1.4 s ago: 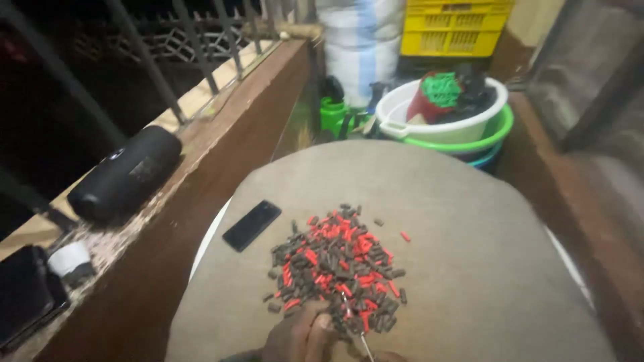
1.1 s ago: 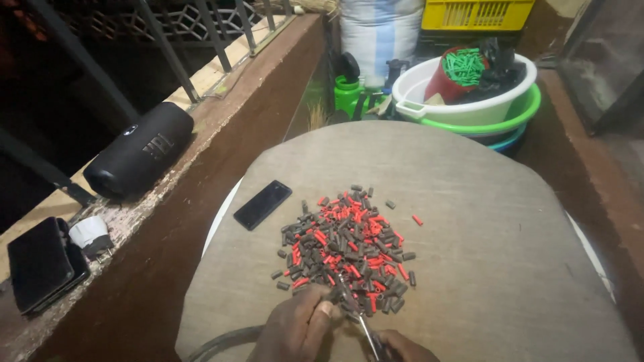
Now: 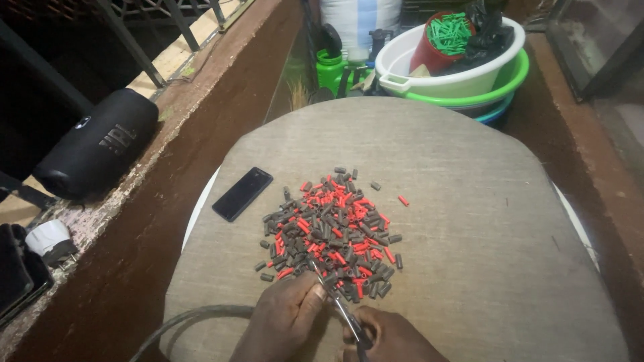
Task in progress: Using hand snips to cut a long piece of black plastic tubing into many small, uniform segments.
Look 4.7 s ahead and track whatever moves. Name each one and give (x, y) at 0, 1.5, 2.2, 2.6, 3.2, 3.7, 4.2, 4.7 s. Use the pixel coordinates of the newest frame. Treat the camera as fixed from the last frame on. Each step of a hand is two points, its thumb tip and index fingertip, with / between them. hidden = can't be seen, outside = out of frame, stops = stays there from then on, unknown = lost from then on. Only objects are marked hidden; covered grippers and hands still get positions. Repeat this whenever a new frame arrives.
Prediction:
metal hand snips with black handles: (342, 310) (352, 322) (359, 328) (356, 325) (367, 325) (375, 325) (359, 325) (347, 323)
long black plastic tubing: (196, 313) (194, 303) (207, 308) (213, 302) (229, 316) (224, 339) (212, 328) (207, 329)
left hand: (321, 289)/(310, 306) (333, 290)/(324, 317) (341, 307)/(334, 330) (336, 297)/(323, 318) (323, 291)/(343, 295) (315, 288)/(331, 299) (323, 286)/(335, 315) (325, 295)/(317, 319)
right hand: (343, 353)/(341, 339) (348, 355)/(363, 357) outside/(362, 361) (344, 358)/(362, 360) unknown

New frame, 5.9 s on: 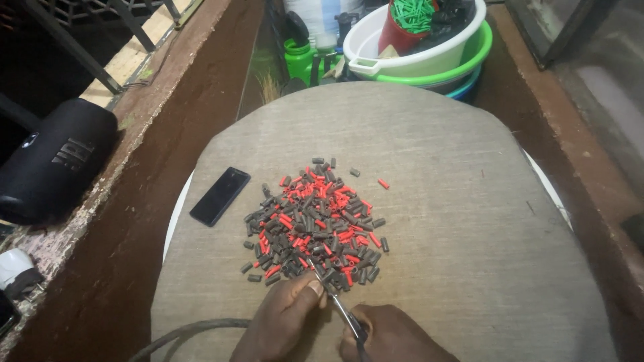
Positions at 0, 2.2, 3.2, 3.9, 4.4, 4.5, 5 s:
long black plastic tubing: (193, 327) (234, 342) (208, 343) (195, 305) (199, 296) stops
left hand: (317, 283)/(318, 309) (326, 289)/(348, 283) (310, 287)/(311, 316) (311, 289)/(318, 305) (314, 296)/(323, 315) stops
right hand: (349, 341)/(363, 347) outside/(333, 342) (365, 354)/(357, 336) (342, 356)/(357, 338) outside/(350, 346) (349, 346)/(355, 343) (345, 356)/(352, 343)

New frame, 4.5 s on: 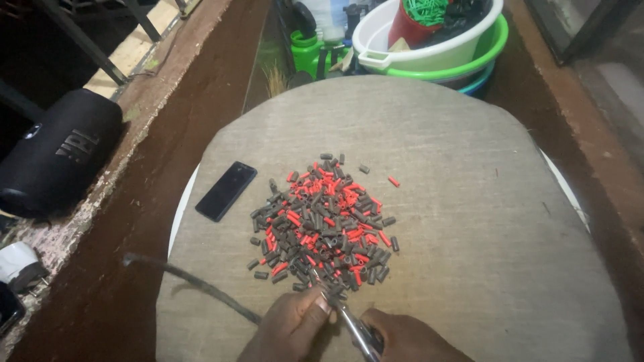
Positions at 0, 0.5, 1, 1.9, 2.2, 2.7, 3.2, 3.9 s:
metal hand snips with black handles: (347, 318) (351, 317) (351, 317) (378, 309) (364, 315) (356, 316) (349, 318) (346, 310)
long black plastic tubing: (209, 289) (208, 292) (223, 284) (207, 303) (221, 287) (245, 278) (243, 273) (240, 261)
left hand: (325, 299)/(332, 321) (329, 295)/(329, 318) (331, 298)/(330, 313) (315, 287)/(323, 265) (321, 288)/(340, 288) (325, 300)/(337, 291) (327, 299)/(324, 318) (325, 290)/(321, 312)
right hand: (359, 348)/(364, 344) (354, 358)/(361, 344) (333, 355)/(363, 351) (383, 361)/(372, 335) (376, 358)/(375, 339) outside/(363, 332) outside/(358, 354) (347, 349)/(361, 344)

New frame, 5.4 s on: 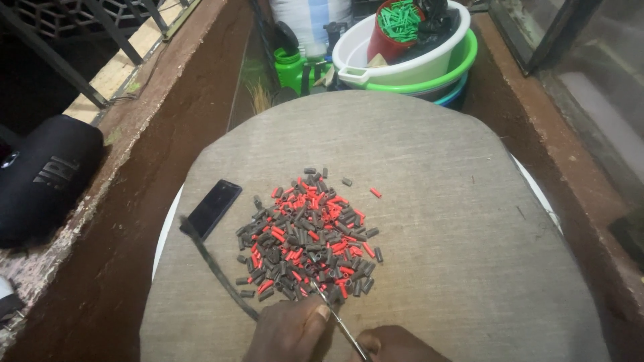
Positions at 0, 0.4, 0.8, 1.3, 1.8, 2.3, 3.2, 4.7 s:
metal hand snips with black handles: (340, 324) (337, 328) (337, 330) (340, 325) (377, 319) (350, 324) (330, 322) (335, 324)
long black plastic tubing: (223, 281) (221, 279) (228, 275) (230, 275) (225, 275) (239, 276) stops
left hand: (321, 310)/(309, 324) (313, 310)/(317, 320) (313, 313)/(302, 328) (315, 308)/(303, 325) (304, 299)/(316, 280) (298, 298)/(312, 282) (302, 302)/(293, 321) (315, 307)/(316, 311)
right hand: (357, 360)/outside outside/(345, 360) outside/(345, 353) outside/(363, 361) (379, 333)/(365, 341) outside/(347, 329) outside/(328, 343) outside/(344, 359)

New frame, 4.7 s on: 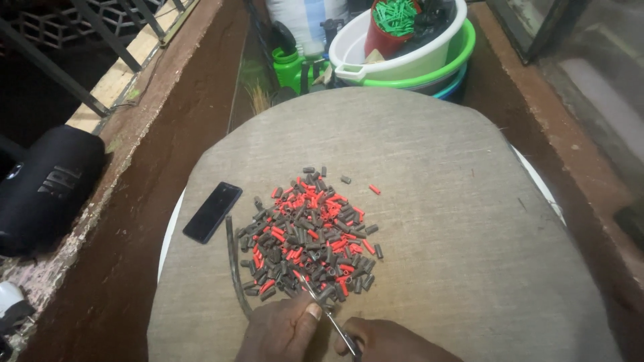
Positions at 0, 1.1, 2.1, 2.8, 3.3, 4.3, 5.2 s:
metal hand snips with black handles: (334, 322) (362, 315) (329, 321) stops
left hand: (314, 306)/(316, 310) (300, 297)/(308, 275) (303, 303)/(302, 316) (309, 307)/(305, 320) (311, 300)/(306, 311) (307, 306)/(308, 314) (305, 300)/(301, 312)
right hand: outside/(344, 356) outside/(357, 359) (321, 360)/(341, 347) outside/(346, 352) (338, 352)/(348, 355) outside/(340, 348) (350, 361)/(345, 358)

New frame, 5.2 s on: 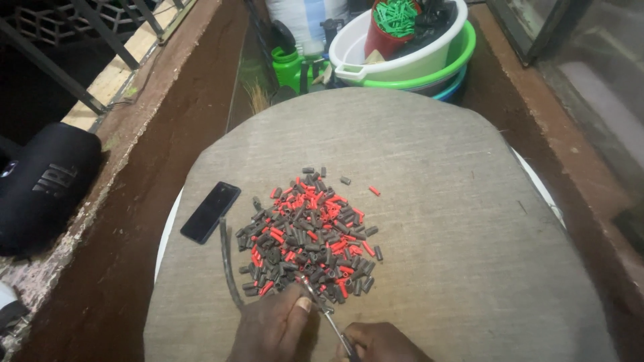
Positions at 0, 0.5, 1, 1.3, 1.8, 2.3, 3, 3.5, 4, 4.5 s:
metal hand snips with black handles: (333, 324) (359, 315) (337, 320) (329, 316) (319, 318) (324, 320) (326, 322) (329, 320) (357, 316) (385, 311)
left hand: (305, 301)/(300, 312) (294, 297)/(300, 265) (300, 301)/(313, 288) (298, 303)/(308, 284) (293, 303)/(302, 293) (297, 301)/(300, 303) (306, 306)/(297, 320) (310, 299)/(301, 317) (318, 315)/(321, 318) (307, 318)/(319, 302)
right hand: outside/(344, 359) (370, 345)/(357, 346) (345, 361)/(356, 351) (340, 356)/(332, 331) outside/(305, 332) (302, 361)/(307, 344) outside/(326, 325) (327, 354)/(335, 355) unknown

